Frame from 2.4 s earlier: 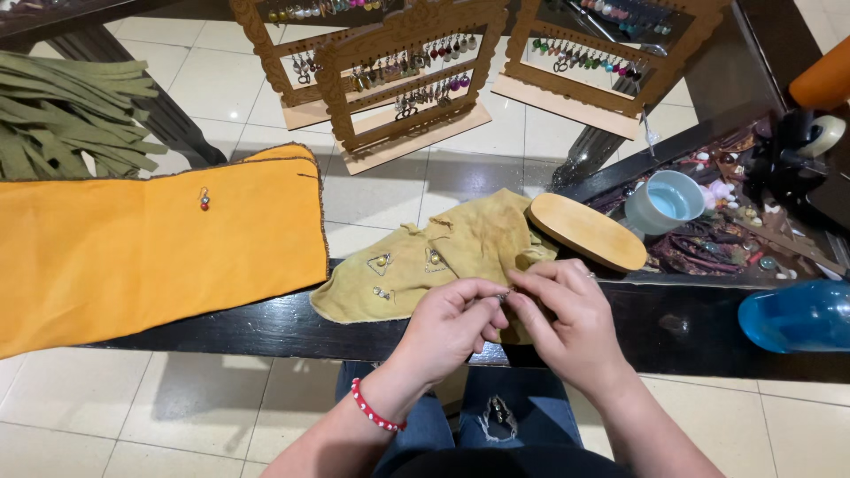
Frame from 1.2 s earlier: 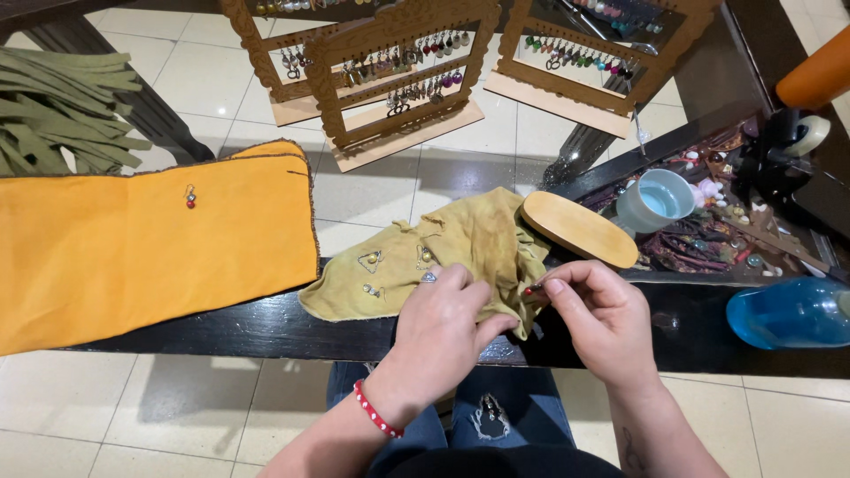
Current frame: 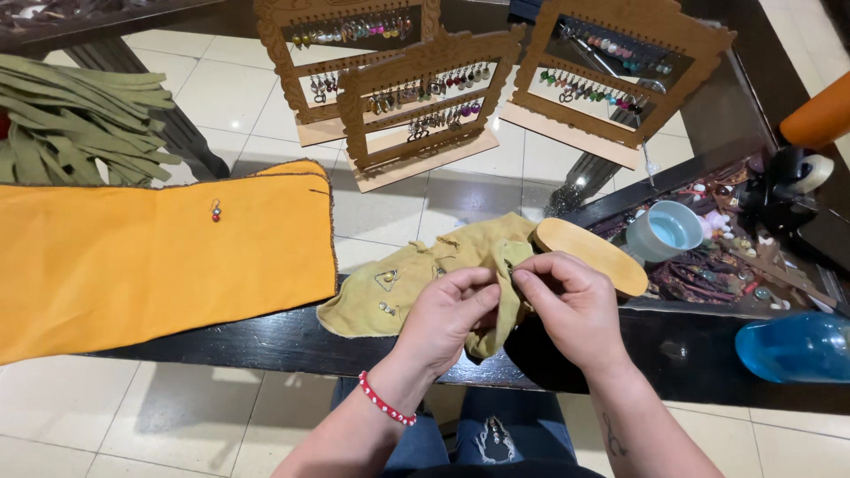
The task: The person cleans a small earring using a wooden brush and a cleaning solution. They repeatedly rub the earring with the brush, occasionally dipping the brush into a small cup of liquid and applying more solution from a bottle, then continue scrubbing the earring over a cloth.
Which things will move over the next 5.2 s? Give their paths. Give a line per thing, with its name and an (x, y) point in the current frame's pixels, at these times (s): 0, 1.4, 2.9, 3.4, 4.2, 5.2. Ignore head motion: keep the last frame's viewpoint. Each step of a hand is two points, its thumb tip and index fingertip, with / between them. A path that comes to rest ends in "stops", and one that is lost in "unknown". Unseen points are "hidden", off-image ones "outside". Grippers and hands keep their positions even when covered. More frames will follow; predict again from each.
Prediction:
left hand: (514, 291)/(509, 275) (515, 295)/(520, 287) (506, 293)/(509, 286) (518, 291)/(526, 282) (497, 288)/(509, 280) (523, 305)/(511, 280)
right hand: (520, 272)/(516, 276) (527, 288)/(530, 297) (513, 289)/(511, 278) (541, 274)/(533, 276) (513, 291)/(507, 284) (521, 283)/(522, 282)

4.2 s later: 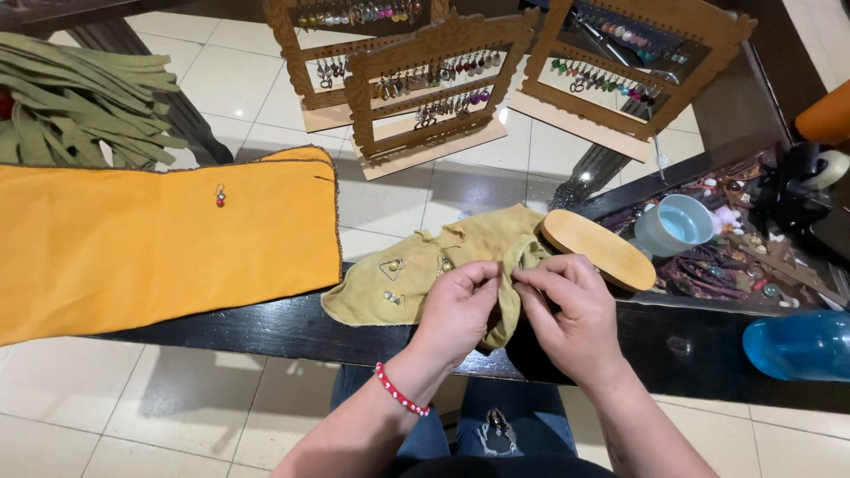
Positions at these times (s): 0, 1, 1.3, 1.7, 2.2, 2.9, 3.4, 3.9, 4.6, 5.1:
small metal earring with red bead: hidden hidden hidden (518, 275) hidden hidden (520, 275) (518, 273) (550, 274) (553, 296)
left hand: (503, 279)/(515, 271) (529, 296)/(517, 271) (505, 280)/(510, 270) (500, 278)/(507, 268) (499, 280)/(507, 270) (508, 286)/(509, 267) (517, 296)/(515, 272) (516, 297)/(513, 270) (510, 285)/(518, 259) (546, 332)/(533, 275)
right hand: (520, 282)/(514, 274) (528, 274)/(529, 273) (520, 276)/(521, 276) (525, 276)/(528, 267) (533, 274)/(535, 282) (523, 275)/(526, 286) (522, 278)/(524, 288) (520, 278)/(523, 288) (560, 270)/(558, 281) (571, 280)/(569, 289)

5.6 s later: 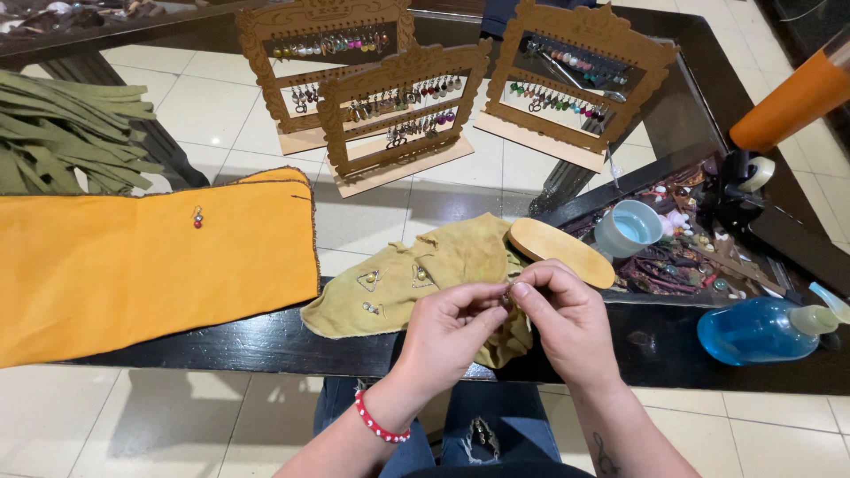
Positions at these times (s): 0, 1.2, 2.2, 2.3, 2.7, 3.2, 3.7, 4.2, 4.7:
small metal earring with red bead: (507, 296) (482, 294) (489, 289) (491, 288) (501, 290) (497, 294) (501, 296) (498, 295) hidden
left hand: (504, 314)/(509, 290) (477, 282)/(486, 280) (486, 281)/(485, 280) (485, 282)/(486, 281) (488, 290)/(492, 286) (484, 283)/(487, 287) (494, 294)/(487, 287) (485, 287)/(474, 284) (477, 288)/(464, 287)
right hand: (517, 286)/(516, 293) (512, 308)/(516, 302) (492, 305)/(503, 295) (494, 299)/(504, 295) (513, 295)/(513, 294) (511, 301)/(512, 302) (513, 299)/(517, 300) (521, 293)/(526, 292) (492, 303)/(486, 292)

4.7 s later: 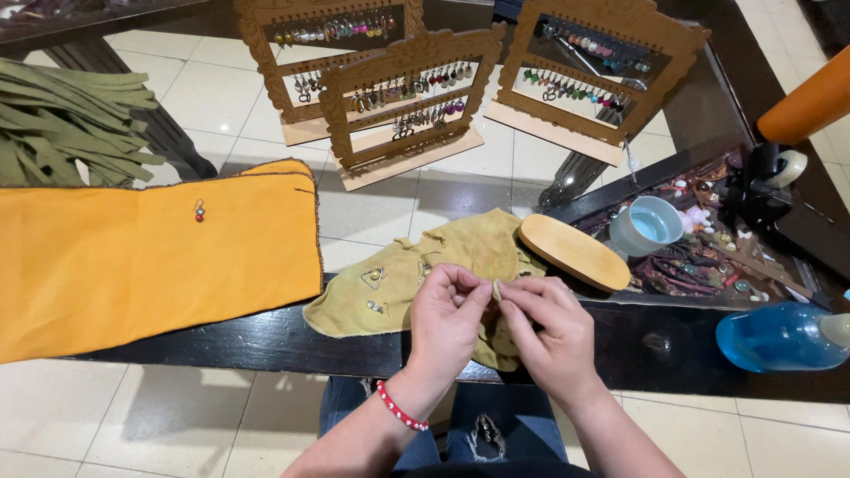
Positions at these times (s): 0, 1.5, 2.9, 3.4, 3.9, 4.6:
left hand: (488, 286)/(475, 284) (495, 293)/(487, 291) (498, 298)/(494, 298) (498, 292)/(491, 288) stops
right hand: (504, 302)/(498, 291) (504, 304)/(505, 293) (519, 297)/(514, 305) (514, 300)/(514, 301) (531, 293)/(523, 296) (512, 314)/(520, 295)

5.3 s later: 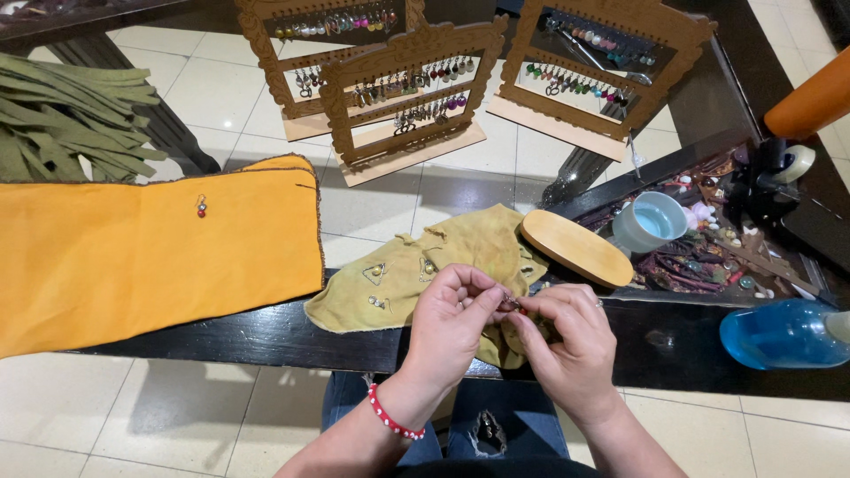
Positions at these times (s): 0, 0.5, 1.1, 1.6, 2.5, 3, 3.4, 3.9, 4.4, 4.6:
small metal earring with red bead: (510, 303) (511, 305) (512, 306) (518, 309) (522, 310) (524, 316) (524, 317) (523, 318) (524, 317) (520, 312)
left hand: (501, 293)/(489, 287) (500, 291)/(490, 286) (509, 298)/(499, 286) (514, 315)/(508, 278) (517, 315)/(521, 305) (519, 323)/(522, 313) (520, 322)/(527, 317) (517, 321)/(524, 321) (518, 322)/(519, 334) (516, 324)/(523, 329)
right hand: (514, 312)/(523, 302) (515, 316)/(522, 313) (515, 309)/(520, 297) (522, 302)/(521, 295) (521, 297)/(522, 305) (527, 292)/(526, 308) (527, 299)/(527, 314) (530, 313)/(534, 313) (530, 323)/(529, 314) (532, 323)/(528, 312)

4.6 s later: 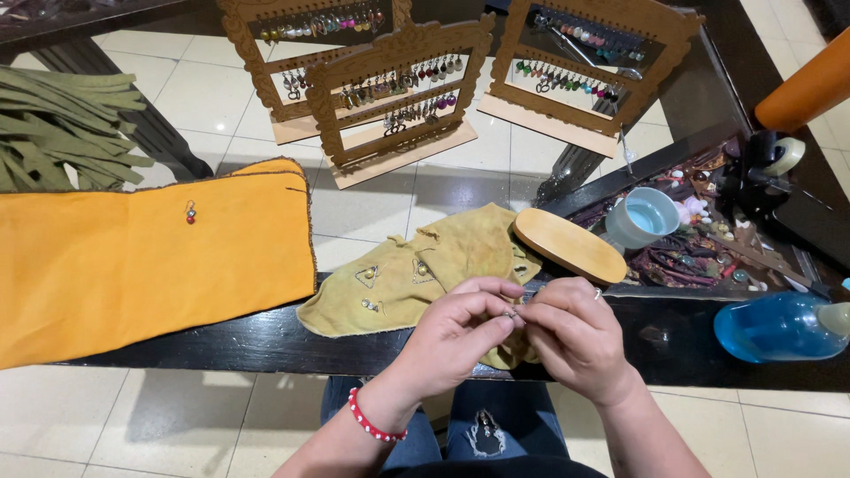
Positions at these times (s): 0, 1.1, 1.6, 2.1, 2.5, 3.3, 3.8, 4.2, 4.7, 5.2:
left hand: (510, 323)/(518, 328) (515, 317)/(523, 318) (513, 321)/(521, 323) (520, 320)/(525, 319) (518, 319)/(522, 320) (514, 309)/(517, 323) (504, 305)/(513, 318) (516, 310)/(521, 317) (512, 314)/(520, 318) (512, 309)/(523, 307)
right hand: (525, 322)/(521, 311) (527, 305)/(540, 303) (527, 319)/(517, 308) (531, 314)/(519, 312) (528, 311)/(527, 320) (524, 316)/(522, 308) (530, 312)/(523, 294) (526, 321)/(515, 309) (526, 321)/(514, 309) (525, 313)/(511, 310)

